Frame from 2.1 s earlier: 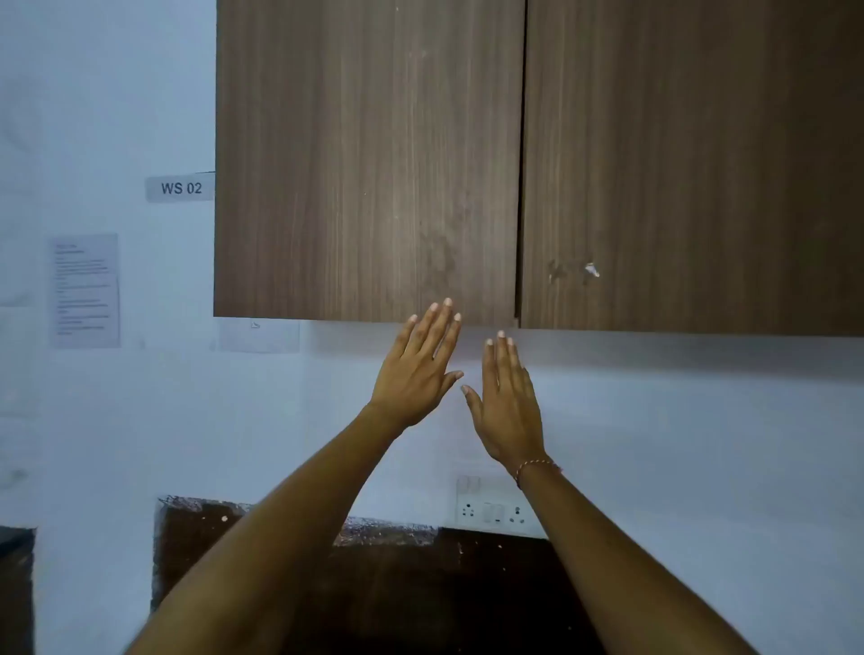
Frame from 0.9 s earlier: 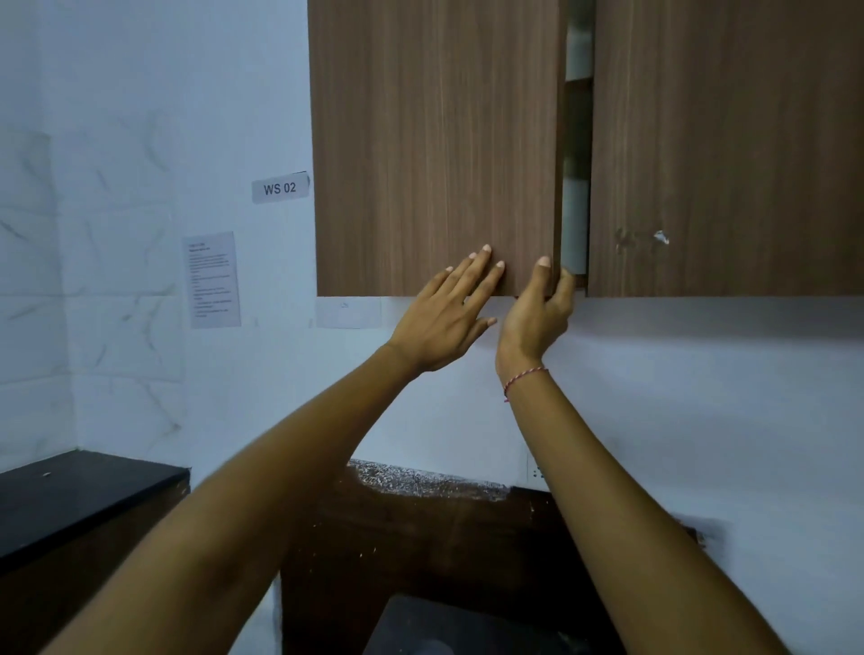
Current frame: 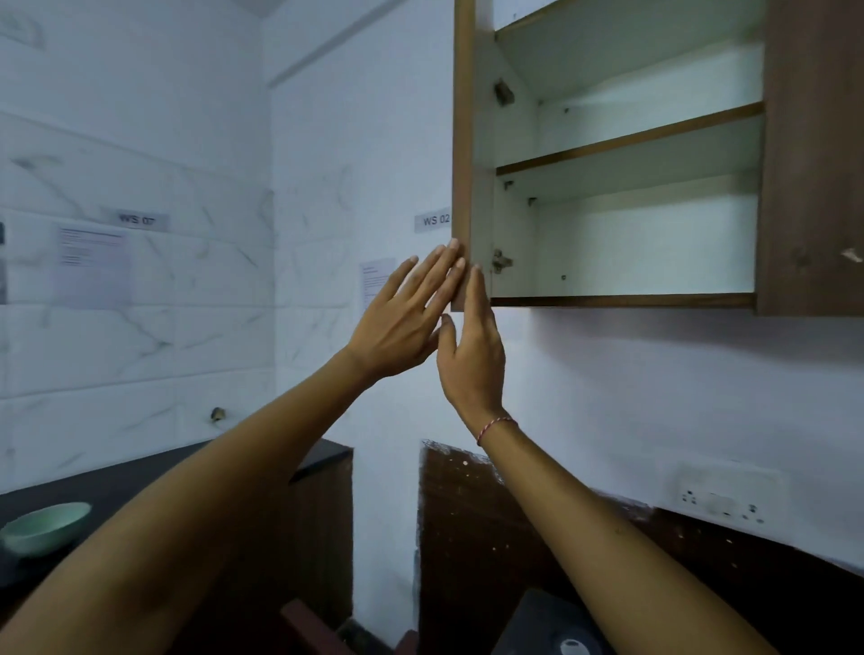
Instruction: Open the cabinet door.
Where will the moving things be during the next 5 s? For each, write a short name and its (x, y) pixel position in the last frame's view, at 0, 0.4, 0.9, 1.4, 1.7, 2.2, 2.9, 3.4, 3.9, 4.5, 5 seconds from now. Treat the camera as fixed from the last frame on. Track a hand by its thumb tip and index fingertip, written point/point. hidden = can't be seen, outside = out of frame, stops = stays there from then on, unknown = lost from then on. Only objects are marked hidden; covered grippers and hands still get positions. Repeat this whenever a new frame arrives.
wooden cabinet door: (473, 151) (410, 175) (400, 182) (399, 217) stops
wooden cabinet door with white mark: (814, 157) (814, 157) (814, 157) (814, 157) (814, 157) (814, 157) outside outside outside outside hidden
left hand: (449, 313)/(455, 260) (333, 346)/(339, 271) (296, 357)/(303, 286) (399, 363)/(407, 307) (538, 370)/(540, 317) (709, 342)/(706, 290) (775, 333)/(777, 269) outside outside unknown
right hand: (447, 313)/(477, 262) (335, 307)/(354, 262) (309, 328)/(321, 277) (426, 345)/(438, 296) (563, 360)/(575, 311) (725, 332)/(733, 279) (779, 308)/(775, 265) outside outside unknown

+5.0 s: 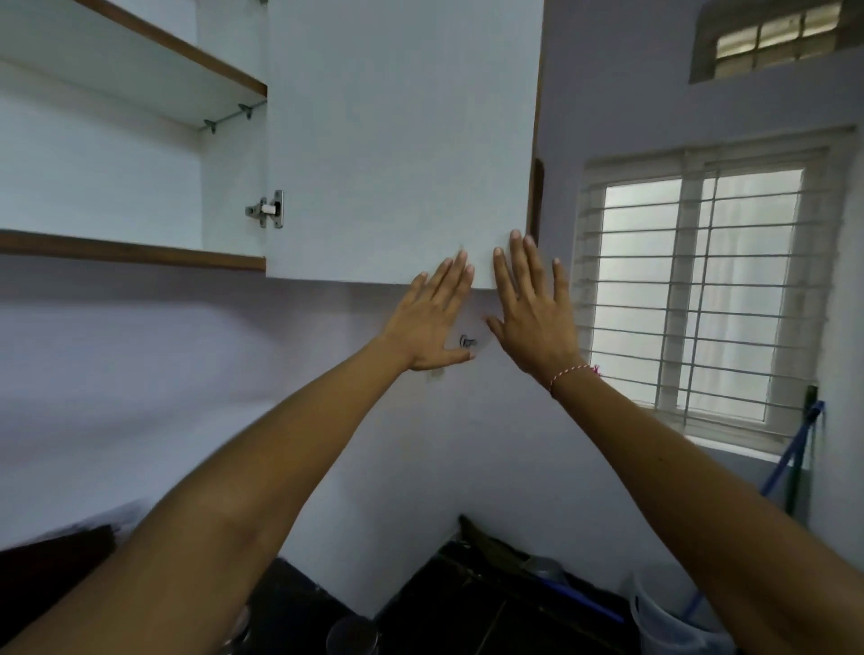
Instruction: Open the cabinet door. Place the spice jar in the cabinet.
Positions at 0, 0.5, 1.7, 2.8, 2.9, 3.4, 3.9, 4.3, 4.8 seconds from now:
wooden cabinet door with white mark: (402, 142) (254, 293) (254, 293) (254, 293) (254, 293) hidden hidden hidden hidden
left hand: (476, 352)/(468, 266) (317, 479)/(298, 415) outside outside/(32, 634) outside/(11, 636) outside outside unknown
right hand: (483, 311)/(501, 246) (316, 453)/(341, 395) outside (57, 631)/(53, 620) (45, 623)/(45, 624) outside outside unknown

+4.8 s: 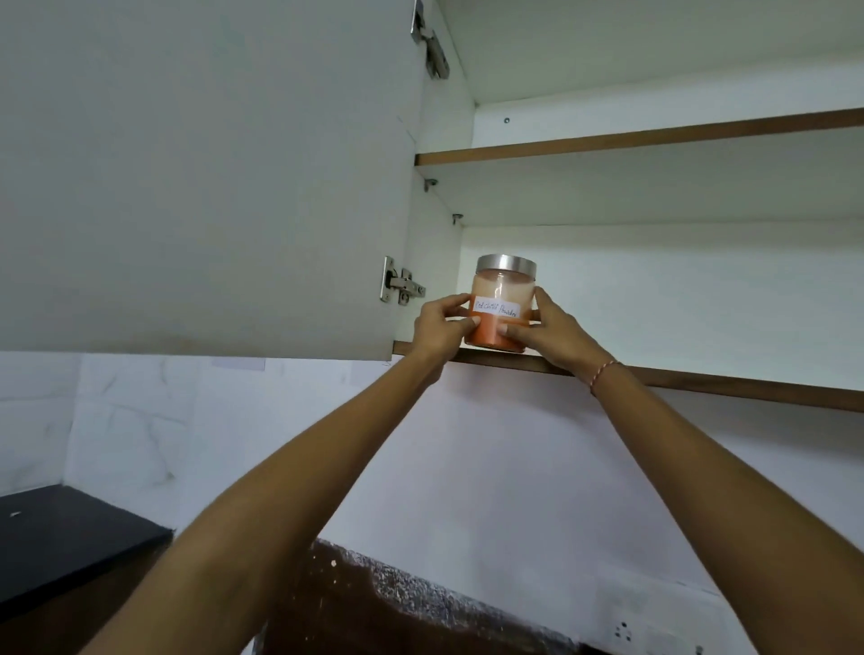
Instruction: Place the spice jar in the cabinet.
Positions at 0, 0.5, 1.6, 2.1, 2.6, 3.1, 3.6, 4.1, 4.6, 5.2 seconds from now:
steel-lidded jar of red chilli powder: (501, 304) (465, 313) stops
grey-lidded jar of garam masala: outside outside outside outside outside outside outside outside outside (584, 450)
left hand: (475, 321)/(467, 296) (433, 317)/(451, 316) (457, 513)/(456, 467) outside outside outside outside outside outside (573, 492)/(539, 432)
right hand: (496, 324)/(515, 287) (466, 332)/(481, 303) (478, 510)/(494, 469) outside outside outside outside outside outside (586, 483)/(612, 414)

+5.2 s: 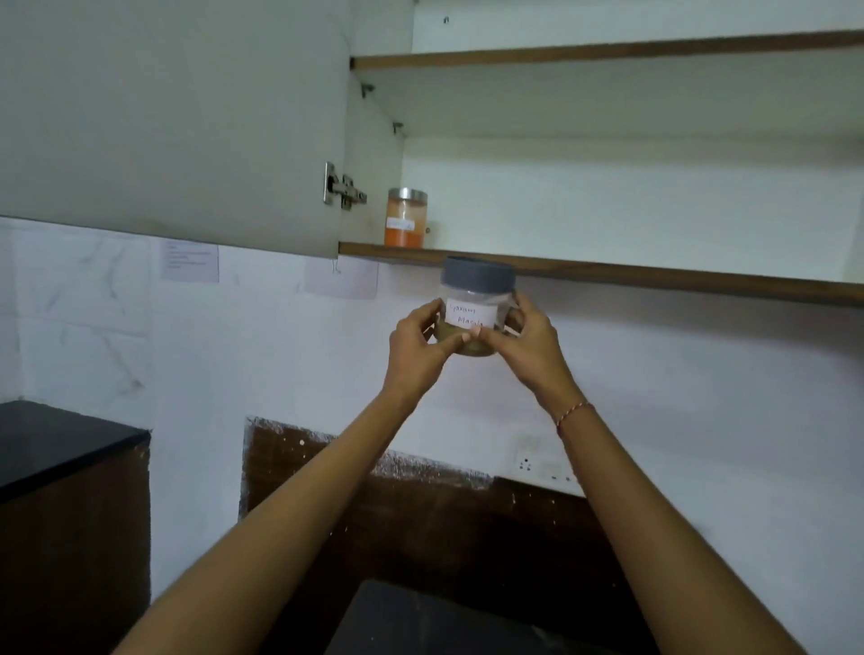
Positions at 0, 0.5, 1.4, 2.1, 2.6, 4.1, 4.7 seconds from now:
grey-lidded jar of garam masala: (474, 307) (473, 198) (449, 227) (448, 219) stops
steel-lidded jar of fennel seeds: outside outside outside outside outside outside (465, 601)
left hand: (465, 334)/(446, 299) (450, 222)/(456, 205) (421, 236)/(432, 235) (430, 296)/(422, 259) (440, 558)/(430, 509) (415, 622)/(441, 637) (439, 561)/(467, 575)
right hand: (472, 326)/(497, 283) (478, 223)/(489, 191) (453, 238)/(473, 223) (447, 282)/(480, 241) (446, 561)/(481, 508) (435, 653)/(425, 597) (452, 621)/(481, 567)

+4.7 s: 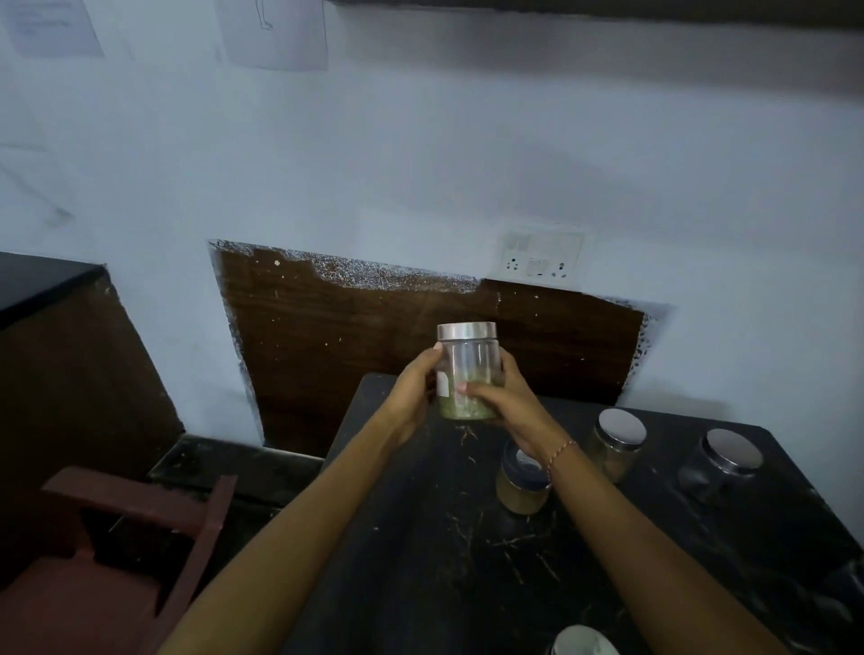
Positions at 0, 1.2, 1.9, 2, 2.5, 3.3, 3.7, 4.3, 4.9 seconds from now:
steel-lidded jar of fennel seeds: (468, 371) (487, 270) outside outside outside outside outside stops
left hand: (440, 343)/(468, 352) (457, 308)/(460, 274) outside outside outside outside outside (527, 241)/(519, 197) (528, 471)/(509, 434)
right hand: (457, 388)/(480, 345) (475, 326)/(494, 249) outside outside outside outside outside (541, 249)/(574, 202) (532, 489)/(555, 434)

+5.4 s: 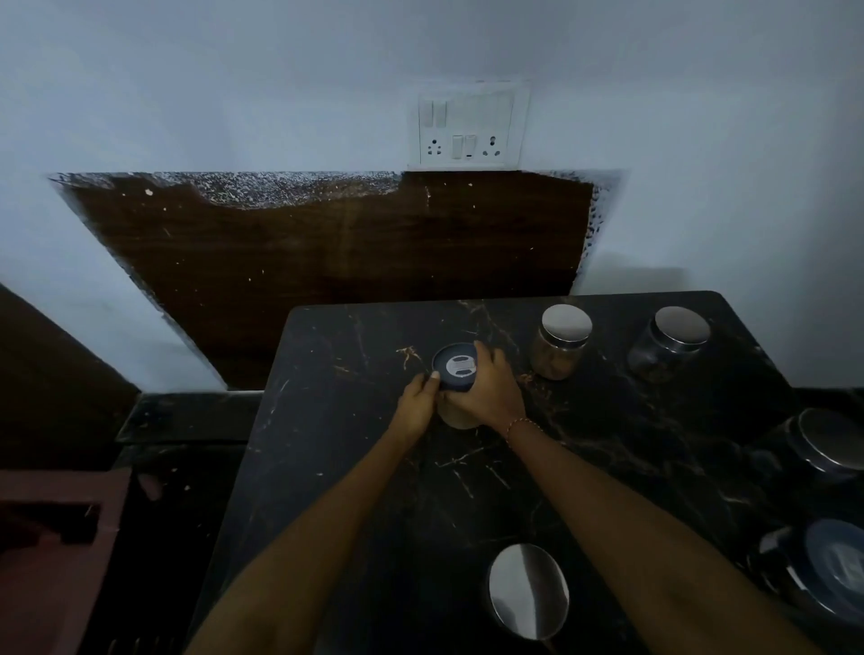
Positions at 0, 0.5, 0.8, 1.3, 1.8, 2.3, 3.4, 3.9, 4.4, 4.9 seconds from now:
grey-lidded jar of coriander powder: (459, 384) (441, 345) (453, 303) (442, 271) (433, 89) outside outside outside outside hidden
left hand: (435, 372)/(444, 376) (423, 313)/(445, 325) (414, 277)/(445, 280) (411, 259)/(440, 260) (385, 98)/(389, 91) outside outside outside outside (505, 271)/(521, 211)
right hand: (442, 391)/(477, 339) (452, 318)/(453, 287) (431, 313)/(472, 265) (463, 267)/(456, 248) (428, 148)/(463, 47) outside outside outside outside (559, 275)/(618, 235)

